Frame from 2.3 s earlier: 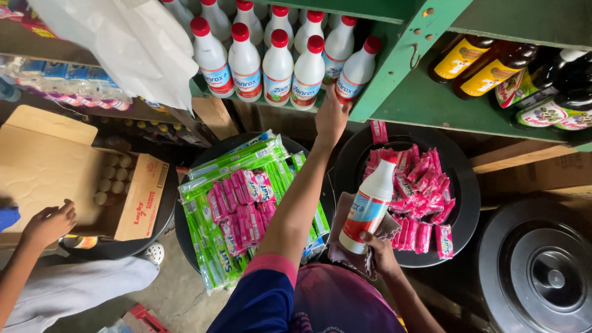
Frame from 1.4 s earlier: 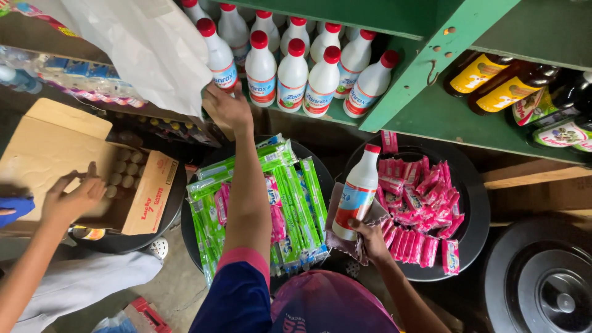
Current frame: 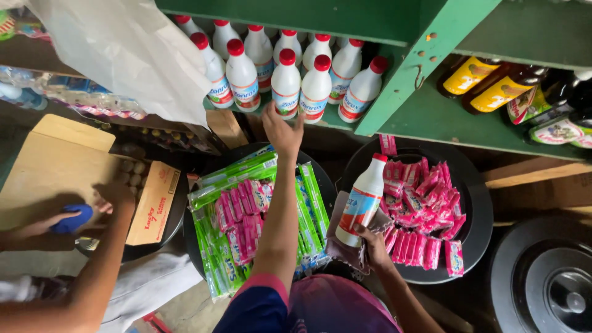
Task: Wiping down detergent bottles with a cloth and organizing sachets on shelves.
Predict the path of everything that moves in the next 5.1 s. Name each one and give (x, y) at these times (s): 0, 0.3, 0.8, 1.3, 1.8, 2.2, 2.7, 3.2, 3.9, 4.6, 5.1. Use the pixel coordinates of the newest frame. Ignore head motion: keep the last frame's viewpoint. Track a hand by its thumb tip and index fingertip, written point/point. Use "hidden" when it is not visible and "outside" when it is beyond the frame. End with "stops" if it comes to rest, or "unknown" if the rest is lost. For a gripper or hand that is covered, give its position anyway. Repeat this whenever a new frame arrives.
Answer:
white Zonrox bottle with red cap: (362, 203) (358, 203) (360, 203) (358, 198) (343, 151) (335, 87) (329, 87) (325, 86) (325, 83) (326, 78) (326, 86)
gray wiping cloth: (352, 248) (350, 247) (349, 245) (349, 242) (359, 187) (370, 181) (361, 195) (361, 200) (358, 217) (366, 224) (367, 230)
white Zonrox bottle with green-marked label: (286, 85) (284, 80) (267, 78) stops
white Zonrox bottle with red cap: (315, 91) (315, 91) (315, 91) (298, 82) stops
left hand: (302, 114)/(274, 101) (295, 106)/(269, 95) (313, 103)/(277, 98) (314, 103)/(286, 97) (363, 165)/(333, 138) (350, 98)/(321, 78) (340, 108)/(314, 98) (327, 113)/(311, 107) (327, 115)/(309, 106) (335, 104)/(311, 100) (309, 104)/(289, 101)
right hand: (350, 225)/(348, 236) (347, 222)/(345, 235) (348, 224)/(345, 230) (347, 218)/(348, 233) (342, 194)/(348, 175) (366, 181)/(370, 176) (359, 196)/(362, 190) (355, 201)/(360, 192) (359, 212)/(361, 206) (368, 216)/(371, 211) (366, 218)/(369, 216)

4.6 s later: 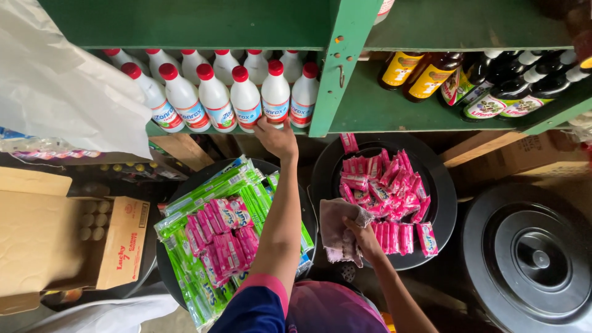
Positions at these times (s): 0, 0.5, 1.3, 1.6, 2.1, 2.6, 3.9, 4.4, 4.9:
white Zonrox bottle with red cap: (276, 95) (280, 111) stops
gray wiping cloth: (340, 228) (341, 234) (359, 245) (360, 255) (355, 266) (380, 279) (356, 269) (366, 280) (386, 284)
bunch of pink Surf sachets: hidden hidden hidden hidden hidden (206, 226) (200, 224) (337, 208) (346, 203)
left hand: (291, 118)/(267, 117) (265, 122)/(245, 122) (279, 173)/(271, 165) (301, 220)/(298, 212) (321, 281)/(314, 272) (248, 251)/(248, 251) (228, 212)/(218, 198) (333, 210)/(341, 202) (354, 221)/(357, 208)
right hand: (341, 220)/(344, 214) (338, 223)/(342, 219) (380, 239)/(373, 235) (393, 244)/(378, 241) (356, 259)/(359, 247) (379, 269)/(382, 273) (360, 261)/(362, 261) (369, 272)/(369, 277) (393, 280)/(394, 287)

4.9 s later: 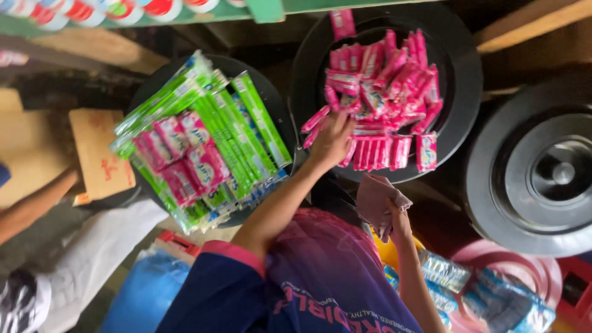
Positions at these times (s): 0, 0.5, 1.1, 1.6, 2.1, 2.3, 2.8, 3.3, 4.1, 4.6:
gray wiping cloth: (378, 203) (347, 165) (370, 186) (387, 209) (323, 181) (249, 180) (227, 199) (221, 197) (315, 194) (407, 176)
bunch of pink Surf sachets: (153, 148) (161, 138) (175, 125) (382, 100) hidden hidden hidden hidden hidden hidden
bunch of pink Surf sachets: (197, 174) (197, 174) (197, 174) (197, 174) (197, 174) (202, 164) (201, 166) (190, 176) (298, 156) (414, 133)
left hand: (350, 137)/(354, 122) (199, 129)/(151, 125) (205, 129)/(167, 116) (383, 132)/(394, 97) (205, 157)/(187, 158) (198, 166)/(182, 178) (204, 167)/(191, 173) (197, 181)/(188, 178) (300, 171)/(275, 148) (403, 154)/(391, 125)
right hand: (386, 200)/(386, 206) (352, 154)/(356, 159) (377, 177)/(380, 187) (396, 206)/(399, 213) (323, 160)/(325, 160) (230, 167)/(243, 157) (206, 184)/(220, 154) (202, 183)/(210, 162) (307, 176)/(309, 166) (403, 143)/(429, 127)

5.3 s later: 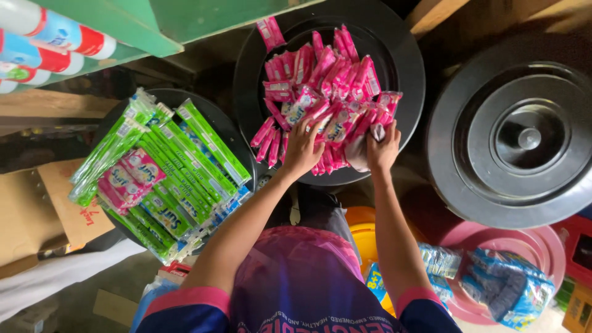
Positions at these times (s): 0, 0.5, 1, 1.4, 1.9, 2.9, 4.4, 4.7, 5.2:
gray wiping cloth: (359, 152) (377, 140) (206, 170) (202, 173) (330, 132) (349, 178) (334, 193) (342, 207) (358, 212)
bunch of pink Surf sachets: (356, 120) (327, 124) (327, 124) (327, 124) hidden hidden hidden hidden hidden
bunch of pink Surf sachets: (144, 167) (144, 167) (144, 167) (150, 154) (306, 97) (329, 98) stops
bunch of pink Surf sachets: (120, 186) (120, 186) (120, 186) (122, 170) (111, 177) (235, 101) (195, 109) (195, 109) hidden
bunch of pink Surf sachets: hidden hidden hidden hidden (131, 170) (131, 170) (146, 157) (248, 100) (270, 99)
left hand: (323, 140)/(323, 120) (191, 172)/(178, 165) (156, 161)/(119, 176) (164, 155)/(128, 169) (159, 167)/(122, 178) (266, 106)/(248, 93) (173, 163)/(147, 169) (258, 116)/(238, 109) (272, 100)/(259, 98)
right hand: (368, 135)/(389, 118) (383, 114)/(391, 118) (178, 163)/(194, 144) (176, 170)/(183, 146) (316, 109)/(335, 93) (342, 154)/(361, 150) (335, 184)/(338, 189) (342, 201)/(346, 208) (368, 216)/(367, 219)

